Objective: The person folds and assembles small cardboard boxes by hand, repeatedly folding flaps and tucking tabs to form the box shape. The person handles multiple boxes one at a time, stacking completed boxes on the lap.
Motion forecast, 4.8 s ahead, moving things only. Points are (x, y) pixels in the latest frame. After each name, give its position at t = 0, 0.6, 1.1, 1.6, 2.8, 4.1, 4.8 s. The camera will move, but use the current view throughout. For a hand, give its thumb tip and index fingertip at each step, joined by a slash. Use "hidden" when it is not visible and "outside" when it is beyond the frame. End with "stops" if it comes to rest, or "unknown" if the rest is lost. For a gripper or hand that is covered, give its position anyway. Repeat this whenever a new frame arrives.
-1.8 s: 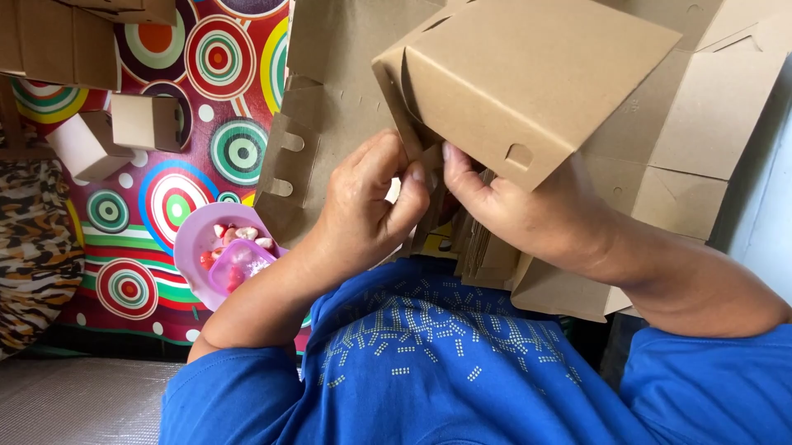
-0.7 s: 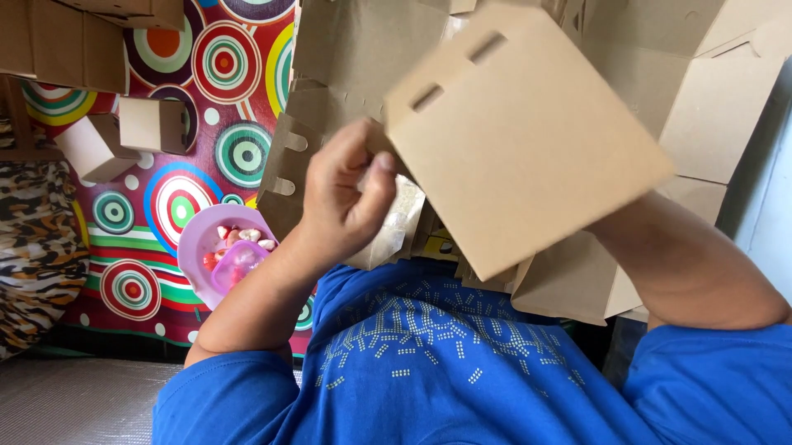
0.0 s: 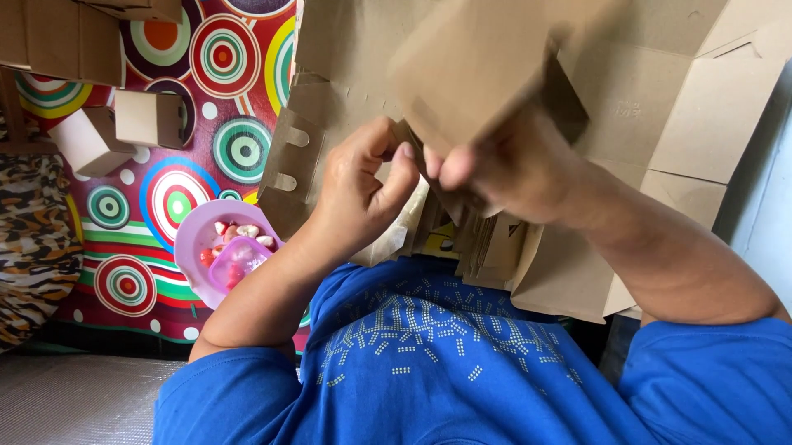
brown cardboard clamshell box: (489, 87) (515, 94) (489, 83) (486, 76) (470, 95) (445, 78) (465, 83)
left hand: (406, 143)/(407, 167) (398, 147)/(407, 163) (393, 158)/(392, 175) (412, 156)/(386, 156) (403, 172)/(382, 173) (319, 104)/(320, 83) (385, 152)/(371, 174)
right hand: (473, 131)/(473, 170) (420, 167)/(433, 153) (431, 146)/(439, 116) (461, 111)/(469, 90) (410, 156)/(421, 155) (432, 148)/(442, 182) (405, 153)/(428, 158)

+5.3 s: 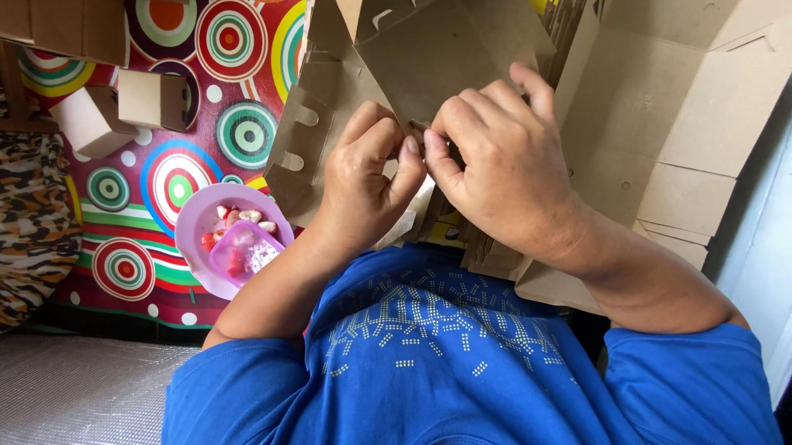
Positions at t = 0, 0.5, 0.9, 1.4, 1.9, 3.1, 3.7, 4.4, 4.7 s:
brown cardboard clamshell box: (445, 59) (437, 56) (441, 56) (444, 58) (449, 83) (466, 27) (468, 23) (462, 27) (482, 64)
left hand: (409, 140)/(398, 163) (412, 142)/(401, 166) (405, 113)/(325, 55) (354, 79)/outside (361, 85)/outside (387, 45)/(361, 72) (383, 73)/(363, 79) (397, 77)/(377, 83) (394, 66)/(360, 43)
right hand: (433, 128)/(448, 138) (436, 123)/(446, 134) (439, 123)/(452, 128) (443, 143)/(453, 147) (397, 90)/(403, 57) (402, 49)/(413, 47) (409, 70)/(410, 64) (390, 58)/(399, 10) (393, 46)/(391, 27)

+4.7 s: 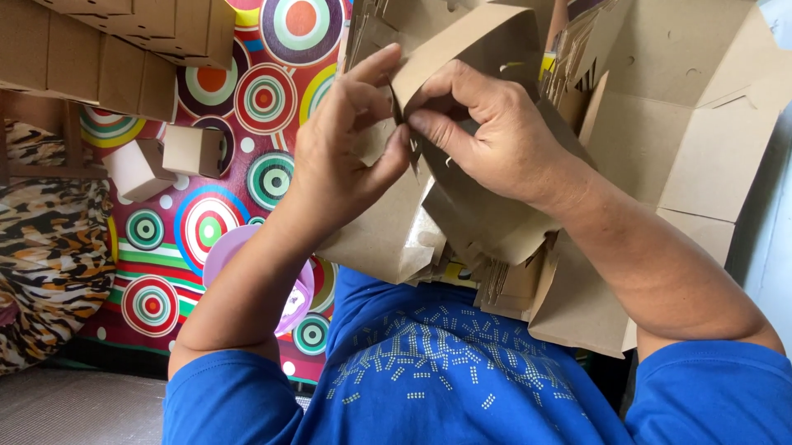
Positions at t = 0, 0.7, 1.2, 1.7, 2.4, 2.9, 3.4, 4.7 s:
brown cardboard clamshell box: (483, 130) (475, 132) (446, 136) (433, 152) (373, 153) (393, 150) (380, 126) (362, 288)
small brown cardboard box: (193, 151) (193, 151) (193, 151) (193, 151) (193, 151) (193, 151) hidden (368, 114)
left hand: (410, 131)/(384, 115) (399, 133)/(386, 150) (362, 159)/(360, 172) (324, 140)/(344, 95) (244, 200)/(257, 180) (343, 247)/(330, 223) unknown
right hand: (410, 116)/(409, 103) (412, 130)/(421, 134) (442, 99)/(455, 105) (367, 205)/(371, 211) (550, 16)/outside (440, 59)/outside (387, 234)/(354, 109) (401, 229)/(414, 89)

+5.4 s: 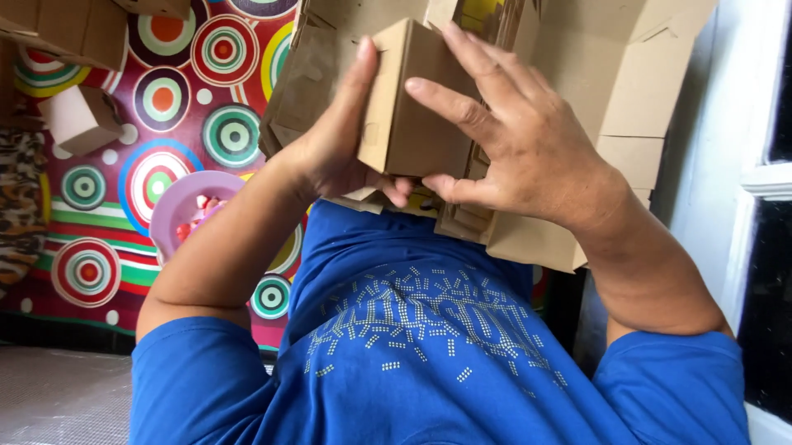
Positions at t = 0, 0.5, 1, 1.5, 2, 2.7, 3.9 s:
small brown cardboard box: (418, 101) (423, 145) (426, 149) (432, 159) (460, 164) (531, 157) (523, 162)
left hand: (363, 44)/(452, 125) (383, 136)/(439, 122) (404, 161)/(412, 98) (430, 217)/(412, 108) (407, 212)/(368, 112) (443, 205)/(420, 150) (440, 205)/(423, 221)
right hand: (422, 178)/(412, 86) (426, 201)/(445, 103) (423, 222)/(458, 119) (433, 226)/(469, 138) (593, 157)/(662, 137) (442, 208)/(445, 188) (445, 193)/(453, 187)

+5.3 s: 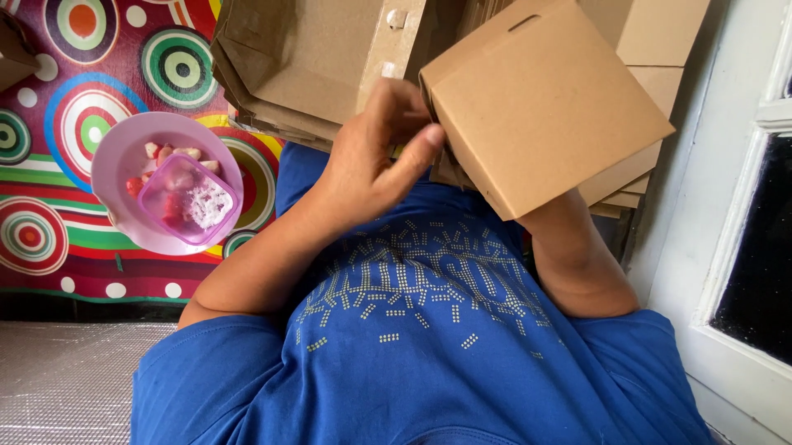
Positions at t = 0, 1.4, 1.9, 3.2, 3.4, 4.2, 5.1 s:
small brown cardboard box: (542, 105) (532, 114) (544, 87) (512, 75) (509, 77) (516, 83) (474, 57)
left hand: (441, 138)/(426, 113) (432, 139)/(428, 167) (433, 154)/(423, 177) (421, 159)/(391, 120) (418, 147)/(389, 137) (419, 142)/(397, 169) (357, 102)/(351, 102)
right hand: (475, 139)/(481, 136) (473, 113)/(490, 94) (517, 101)/(534, 66) (428, 140)/(440, 136) (426, 135)/(433, 121) (439, 130)/(455, 136) (446, 118)/(460, 144)

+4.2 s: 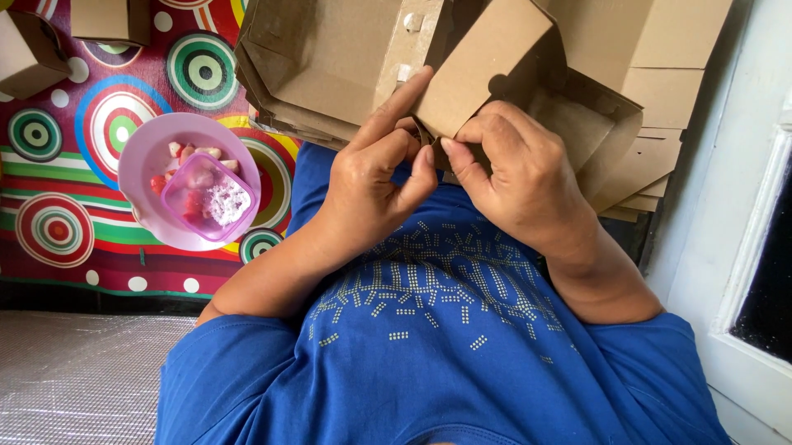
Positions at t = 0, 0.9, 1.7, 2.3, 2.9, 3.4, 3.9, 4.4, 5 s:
small brown cardboard box: (526, 93) (484, 68) (487, 65) (465, 70) (480, 88) (489, 100) (498, 103) (497, 63) (493, 61)
left hand: (430, 149)/(409, 175) (371, 111)/(365, 111) (407, 134)/(393, 152) (403, 153)/(386, 174) (389, 60)/outside (399, 81)/(398, 32) (397, 109)/(400, 73) (424, 98)/(398, 93) (410, 98)/(409, 80)
right hand: (450, 138)/(465, 144) (457, 126)/(470, 151) (431, 127)/(436, 124) (472, 103)/(480, 98) (434, 93)/(414, 30) (422, 90)/(422, 18) (415, 109)/(454, 47) (435, 87)/(443, 92) (432, 79)/(443, 82)

